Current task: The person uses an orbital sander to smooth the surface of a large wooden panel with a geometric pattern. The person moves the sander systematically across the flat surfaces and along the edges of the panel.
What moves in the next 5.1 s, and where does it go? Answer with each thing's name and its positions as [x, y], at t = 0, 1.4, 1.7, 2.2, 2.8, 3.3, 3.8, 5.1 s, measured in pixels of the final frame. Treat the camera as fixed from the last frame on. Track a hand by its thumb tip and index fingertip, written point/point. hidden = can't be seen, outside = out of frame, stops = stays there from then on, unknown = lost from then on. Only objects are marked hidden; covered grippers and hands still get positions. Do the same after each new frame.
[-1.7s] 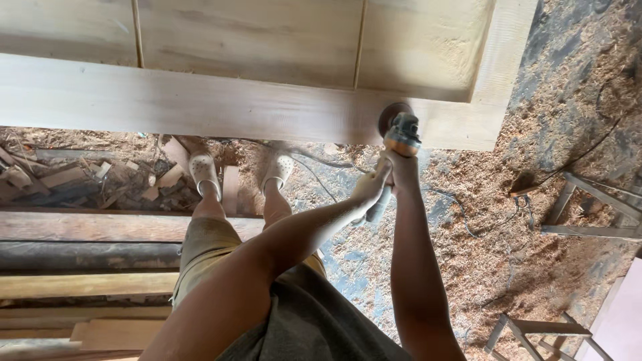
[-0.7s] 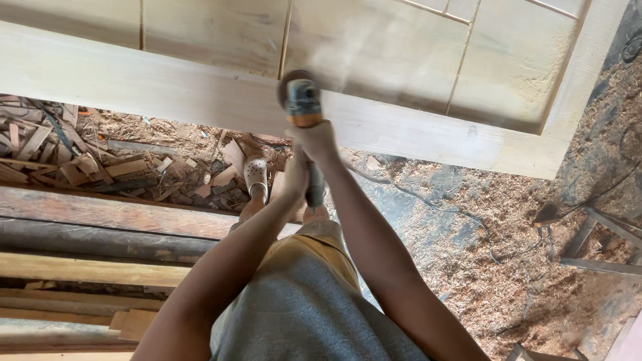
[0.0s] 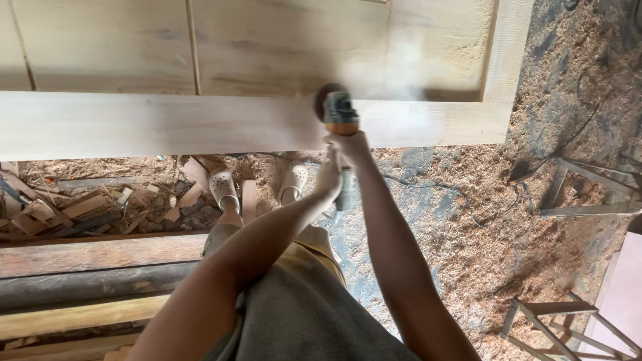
orange and grey disc sander: [342, 132] [232, 153] [349, 154] [477, 140] [422, 131] [345, 130] [365, 137] [482, 131]
left hand: [334, 147]/[351, 170] [230, 178]/[245, 169] [344, 174]/[357, 178] [470, 151]/[475, 172] [413, 145]/[423, 166] [337, 150]/[357, 162] [359, 155]/[376, 160] [477, 143]/[480, 164]
right hand: [326, 141]/[331, 138] [221, 173]/[230, 161] [336, 163]/[342, 157] [459, 144]/[459, 142] [408, 137]/[409, 132] [331, 142]/[335, 137] [360, 151]/[362, 145] [467, 135]/[467, 133]

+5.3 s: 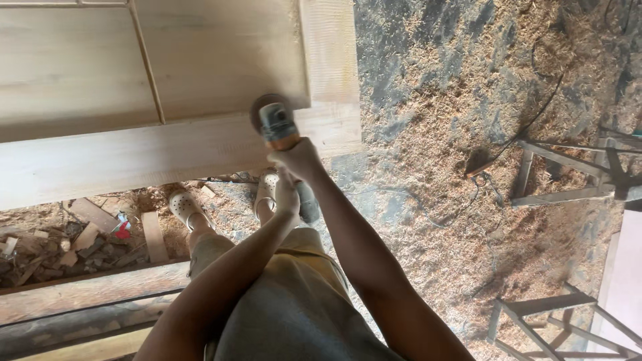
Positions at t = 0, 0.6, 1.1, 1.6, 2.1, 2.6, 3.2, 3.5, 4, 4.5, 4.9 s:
orange and grey disc sander: [286, 146] [366, 136] [325, 135] [354, 127] [336, 117] [369, 121] [329, 147] [365, 144] [304, 143] [239, 151] [197, 171]
left hand: [278, 166]/[303, 175] [357, 148]/[366, 177] [316, 152]/[336, 175] [346, 139]/[361, 166] [322, 132]/[343, 157] [358, 134]/[371, 162] [320, 166]/[338, 173] [356, 157]/[369, 181] [293, 162]/[313, 182] [226, 168]/[254, 189] [192, 192]/[225, 190]
right hand: [272, 160]/[279, 155] [351, 142]/[354, 138] [314, 145]/[317, 142] [340, 133]/[341, 130] [318, 126]/[323, 123] [352, 128]/[355, 125] [315, 158]/[319, 154] [350, 149]/[354, 145] [287, 152]/[291, 151] [224, 160]/[231, 156] [177, 193]/[188, 180]

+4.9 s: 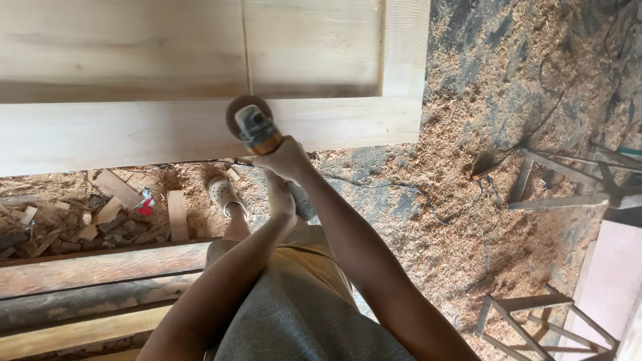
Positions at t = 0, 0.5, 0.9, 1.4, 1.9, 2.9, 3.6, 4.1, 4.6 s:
orange and grey disc sander: [271, 148] [368, 144] [301, 147] [352, 145] [420, 148] [300, 160] [330, 162] [315, 155] [203, 161]
left hand: [265, 168]/[291, 169] [358, 159]/[370, 177] [299, 169]/[319, 171] [341, 161]/[353, 181] [413, 159]/[421, 181] [289, 178]/[306, 190] [323, 178]/[337, 190] [303, 171]/[318, 190] [199, 189]/[227, 188]
right hand: [256, 168]/[263, 157] [352, 152]/[356, 148] [294, 163]/[299, 155] [339, 152]/[343, 149] [405, 155]/[407, 150] [279, 169]/[287, 163] [314, 172]/[318, 165] [299, 162]/[302, 160] [185, 184]/[193, 173]

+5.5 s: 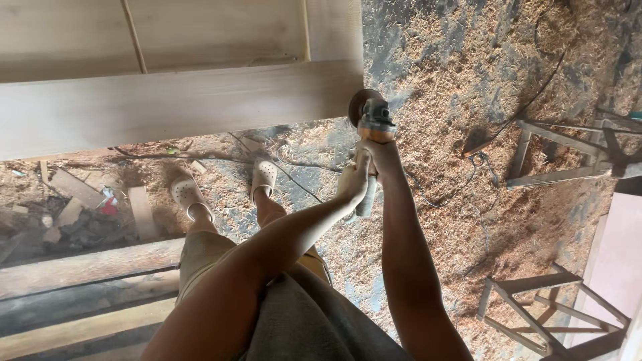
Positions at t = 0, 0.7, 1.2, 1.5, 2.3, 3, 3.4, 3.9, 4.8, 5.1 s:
orange and grey disc sander: [375, 139] [287, 144] [186, 151] [104, 158] [239, 151] [119, 153] outside outside [53, 157] outside
left hand: [365, 155]/[372, 180] [275, 162]/[298, 186] [177, 174]/[210, 195] [95, 189]/[143, 201] [230, 173]/[257, 188] [104, 178]/[161, 185] outside/[36, 196] outside [43, 183]/[99, 200] outside
right hand: [358, 149]/[359, 140] [267, 153]/[272, 151] [167, 164]/[175, 158] [88, 177]/[103, 163] [223, 164]/[232, 154] [102, 169]/[112, 162] outside outside [25, 172]/[40, 165] outside

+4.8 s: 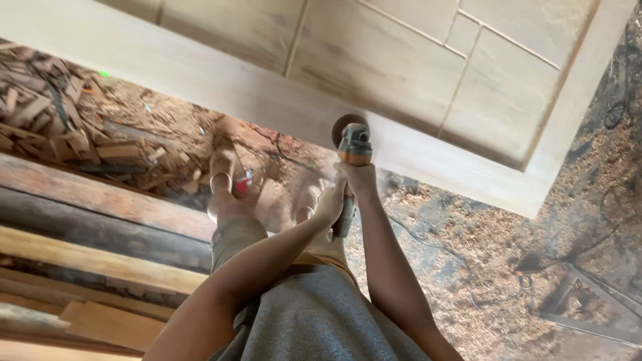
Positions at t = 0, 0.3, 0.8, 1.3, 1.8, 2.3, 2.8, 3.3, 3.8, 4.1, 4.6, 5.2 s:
orange and grey disc sander: [354, 162] [282, 140] [184, 117] [277, 139] [334, 159] [396, 181] [468, 216] [466, 245] [471, 238] [455, 232] [470, 238] [474, 224]
left hand: [340, 176]/[351, 199] [262, 152]/[283, 170] [177, 138]/[201, 142] [263, 153]/[266, 180] [320, 168]/[330, 176] [378, 185]/[374, 201] [453, 217]/[445, 233] [442, 260]/[421, 261] [389, 214]/[370, 203] [315, 141]/[307, 151] [268, 105]/[287, 104] [329, 138]/[308, 103]
right hand: [338, 165]/[341, 162] [262, 147]/[269, 146] [157, 130]/[175, 119] [253, 134]/[263, 135] [313, 160]/[322, 157] [385, 176]/[387, 175] [459, 208]/[460, 210] [466, 239]/[461, 236] [474, 229]/[482, 222] [459, 227]/[459, 224] [471, 229]/[471, 225] [475, 217]/[472, 215]

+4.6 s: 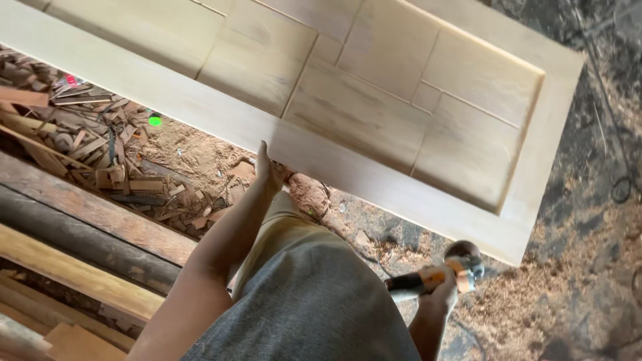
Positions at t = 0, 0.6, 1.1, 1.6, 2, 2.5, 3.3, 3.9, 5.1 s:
orange and grey disc sander: [442, 278] [440, 257] [408, 206] [361, 163] [365, 164] [350, 159] [306, 182] [191, 68] outside
left hand: [262, 139]/[280, 143] [306, 166]/[292, 137] [269, 133]/[264, 104] [215, 87]/[205, 62] [216, 87]/[206, 63] [215, 91]/[209, 63] [214, 135]/[204, 103] [118, 110]/[99, 90] outside
right hand: [441, 266]/[444, 265] [439, 248]/[439, 250] [401, 195]/[409, 194] [356, 152]/[365, 151] [359, 155]/[366, 156] [340, 150]/[353, 151] [290, 178]/[299, 176] [180, 63]/[187, 57] outside

